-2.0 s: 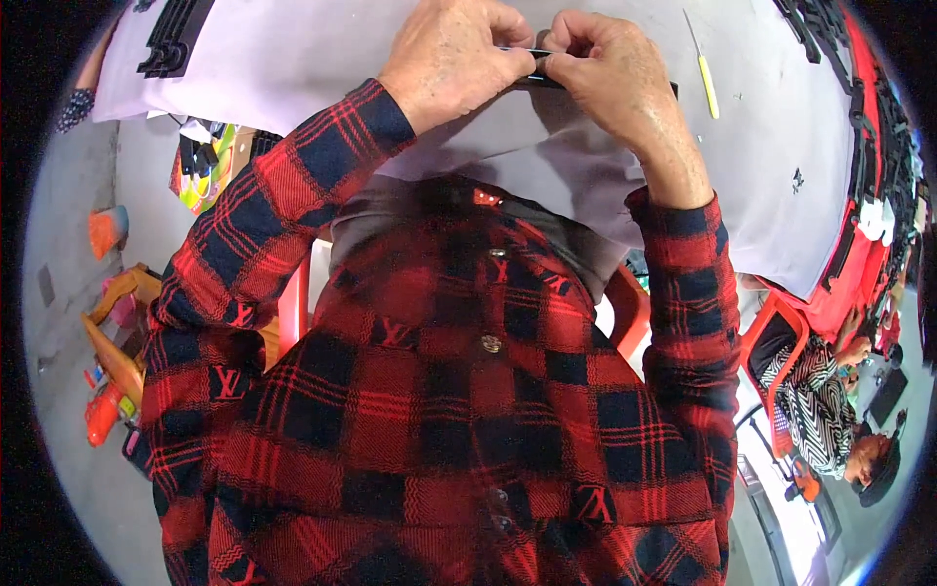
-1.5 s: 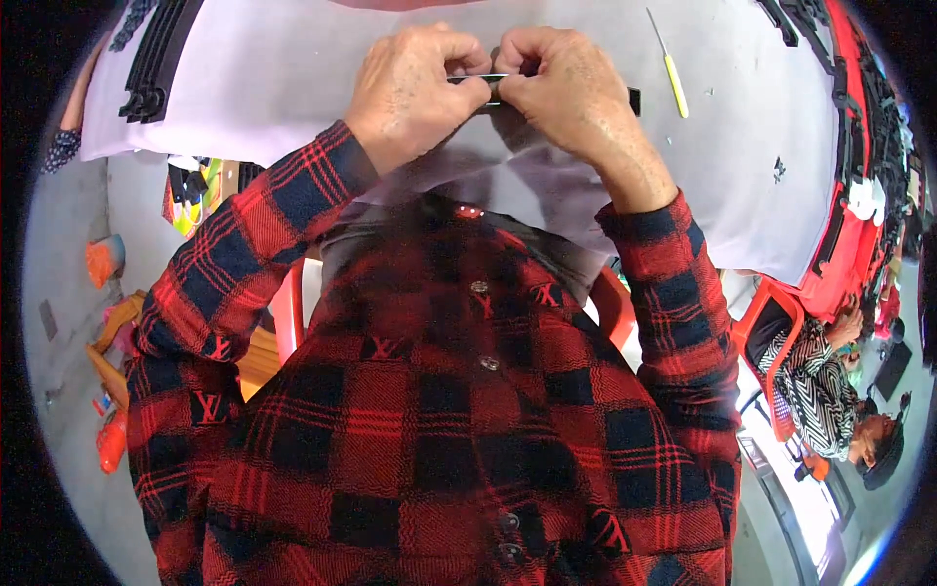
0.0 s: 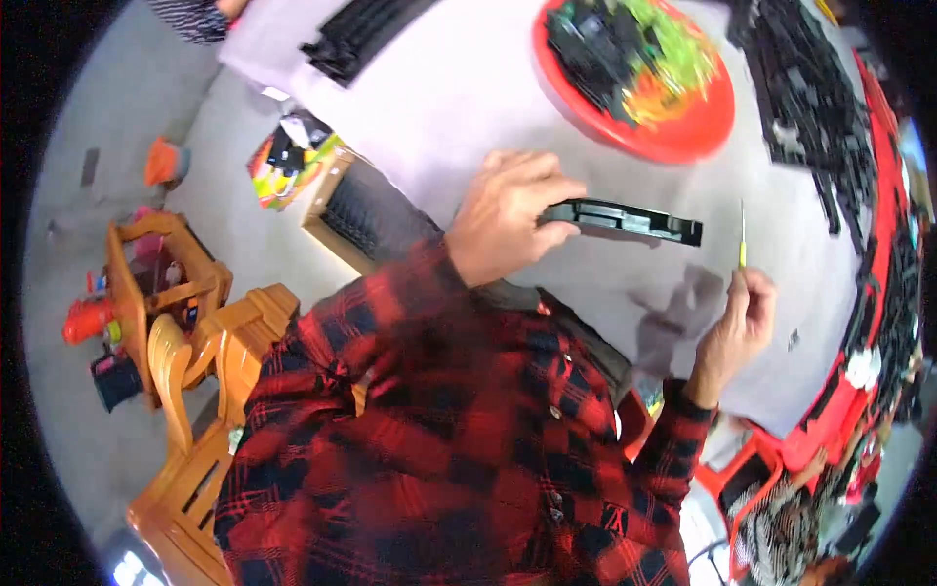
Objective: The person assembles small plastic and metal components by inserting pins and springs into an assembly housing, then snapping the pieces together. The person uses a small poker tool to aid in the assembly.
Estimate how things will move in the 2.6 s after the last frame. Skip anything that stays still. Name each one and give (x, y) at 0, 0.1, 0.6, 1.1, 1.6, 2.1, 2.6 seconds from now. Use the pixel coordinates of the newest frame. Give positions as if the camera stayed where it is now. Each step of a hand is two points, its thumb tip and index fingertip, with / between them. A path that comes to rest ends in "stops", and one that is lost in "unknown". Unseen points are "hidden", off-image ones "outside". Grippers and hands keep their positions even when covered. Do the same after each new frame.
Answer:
long black plastic housing: (618, 218) (560, 154) (416, 26) (409, 25) (410, 41) (413, 37) (405, 42)
bunch of assembled black housings: (363, 29) (363, 29) (363, 29) (374, 10) (379, 28) (376, 26) (391, 17)
left hand: (564, 231)/(575, 193) (512, 184)/(507, 145) (403, 57)/(382, 40) (377, 38)/(323, 32) (292, 33)/(277, 43) (287, 30)/(269, 47) (425, 34)/outside
right hand: (740, 276)/(740, 276) (720, 269)/(720, 272) (685, 259)/(684, 259) stops

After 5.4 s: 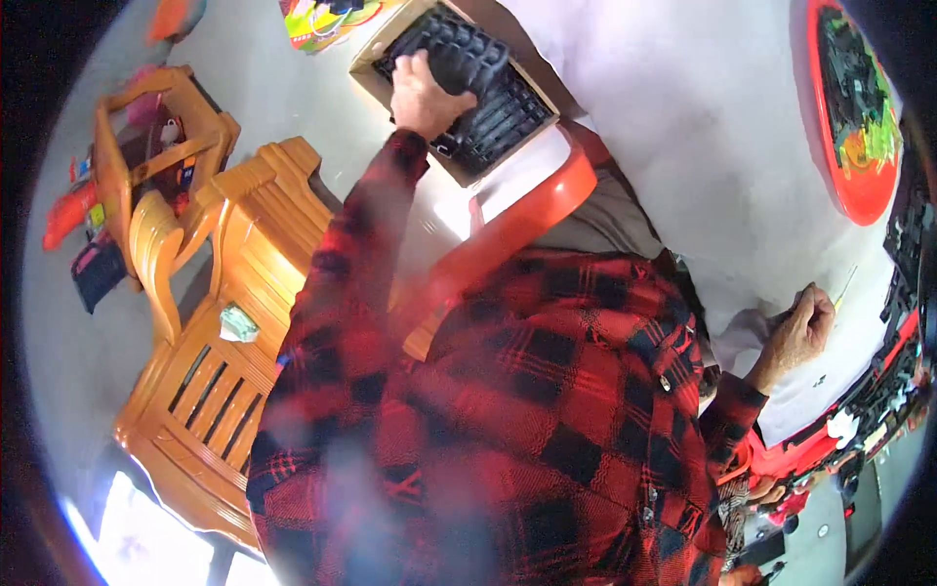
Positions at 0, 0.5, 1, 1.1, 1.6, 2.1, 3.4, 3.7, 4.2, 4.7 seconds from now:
bunch of assembled black housings: (457, 62) (494, 114) (501, 118) (502, 115) (493, 106) hidden hidden hidden hidden hidden
left hand: (468, 88)/(422, 46) (503, 134)/(479, 94) (506, 142)/(490, 100) (502, 139)/(486, 98) (489, 111)/(491, 79) outside (640, 212)/(660, 200) stops
right hand: (812, 291)/(809, 293) (812, 289)/(808, 290) (811, 291)/(808, 291) (810, 290)/(806, 291) (805, 274)/(803, 276) (801, 261)/(795, 248) stops

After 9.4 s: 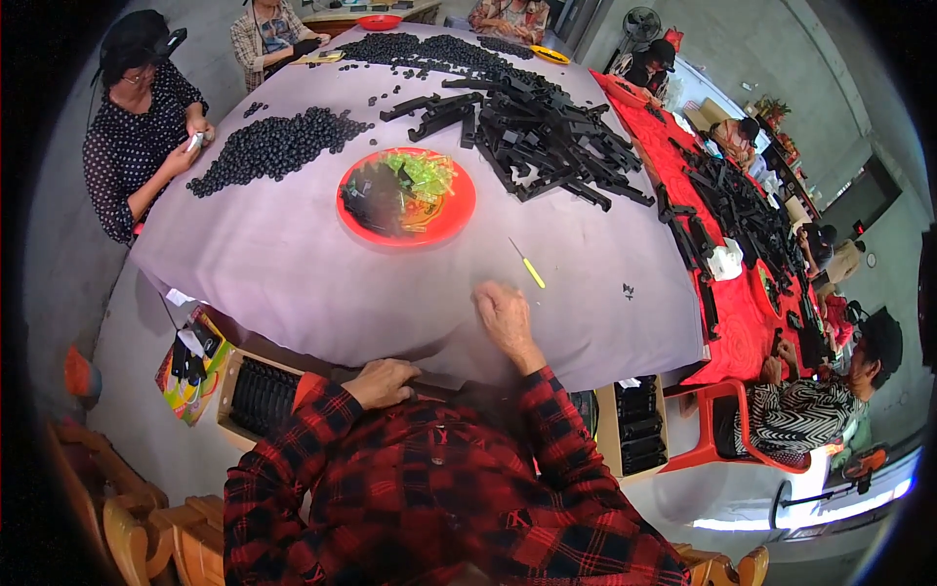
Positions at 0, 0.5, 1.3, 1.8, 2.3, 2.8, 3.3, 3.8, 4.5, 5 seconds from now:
long black plastic housing: hidden hidden (544, 183) (544, 183) (549, 186) (558, 215) (507, 248) (435, 290) (451, 294) (452, 295)
left hand: (408, 391)/(417, 374) (432, 384)/(424, 382) (418, 364)/(412, 372) (411, 361)/(409, 369) (407, 358)/(403, 365) (406, 361)/(401, 366) (406, 362)/(403, 366) (406, 311)/(398, 278) (410, 304)/(404, 273) (410, 302)/(404, 273)
right hand: (481, 295)/(479, 294) (481, 295)/(480, 294) (485, 295)/(483, 295) (526, 250)/(529, 241) (535, 181)/(547, 174) (549, 207)/(561, 206) (517, 288)/(514, 267) (493, 322)/(468, 309) (525, 264)/(524, 256) (525, 200)/(533, 196)

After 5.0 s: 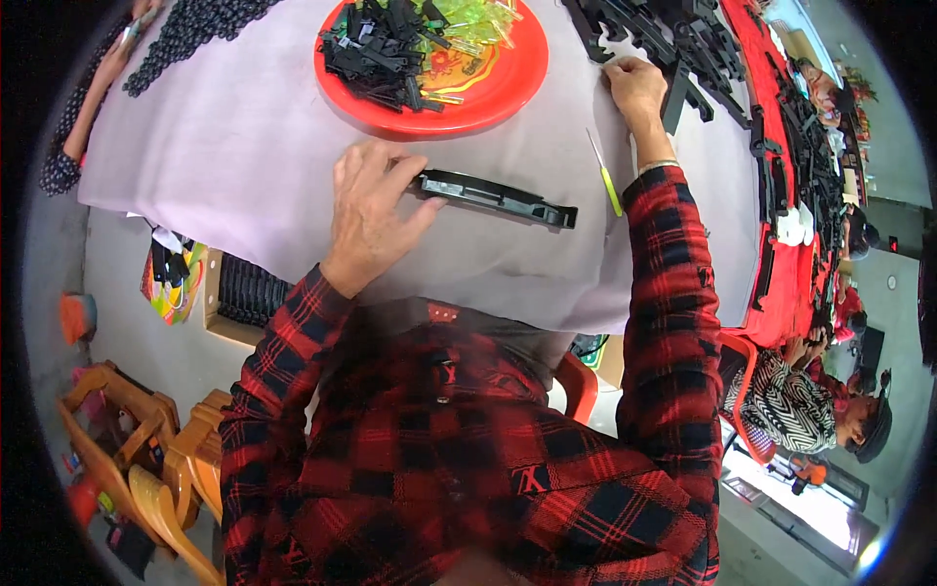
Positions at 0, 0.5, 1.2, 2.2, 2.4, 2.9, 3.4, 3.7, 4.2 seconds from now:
small pale scrap strip: hidden hidden hidden outside (536, 24) (312, 159) (238, 205) (228, 239) hidden
left hand: (429, 203)/(421, 164) (439, 219)/(439, 164) (424, 214)/(436, 217) (339, 176)/(353, 170) (339, 167)/(354, 153) (308, 177)/(328, 159) (241, 219)/(251, 209) (233, 248)/(240, 240) (241, 276)/(252, 278)
right hand: (603, 66)/(613, 63) (580, 206)/(576, 207) (584, 81)/(580, 75) (568, 10)/(564, 11) (540, 32)/(530, 35) (338, 177)/(342, 180) (270, 257)/(261, 227) (304, 261)/(292, 227) (472, 216)/(468, 208)

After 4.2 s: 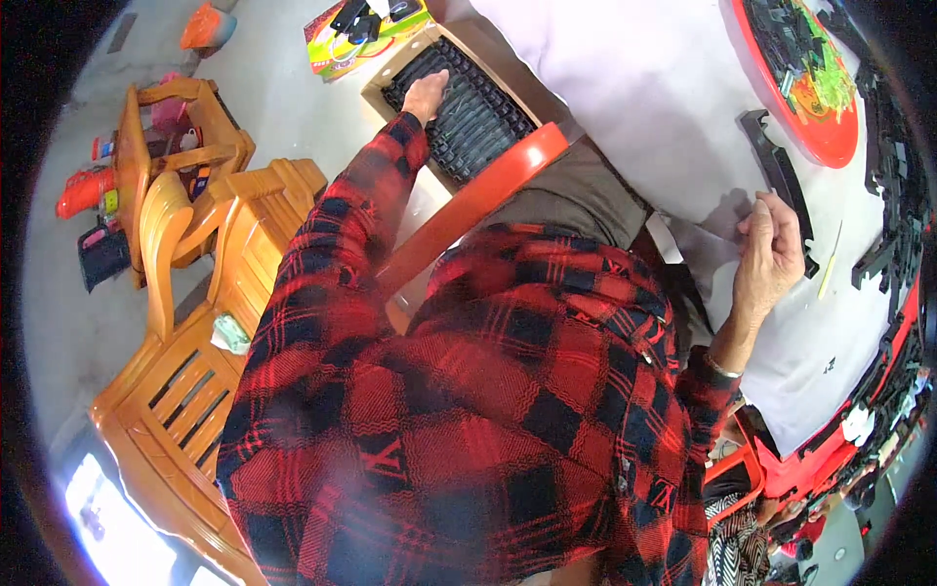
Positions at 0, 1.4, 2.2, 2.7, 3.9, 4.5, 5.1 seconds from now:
long black plastic housing: (782, 179) (781, 196) (788, 198) (778, 199) (780, 208) (783, 210) (785, 215)
left hand: (444, 71)/(448, 82) (753, 158)/(780, 135) (747, 157)/(776, 142) (747, 170)/(767, 145) (764, 204)/(808, 138) (742, 177)/(767, 156) (746, 184)/(768, 160)
right hand: (757, 203)/(757, 194) (778, 244)/(798, 232) (792, 253)/(813, 245) (784, 248)/(806, 238) (775, 242)/(795, 217) (793, 115)/(796, 111) (833, 186)/(835, 179)

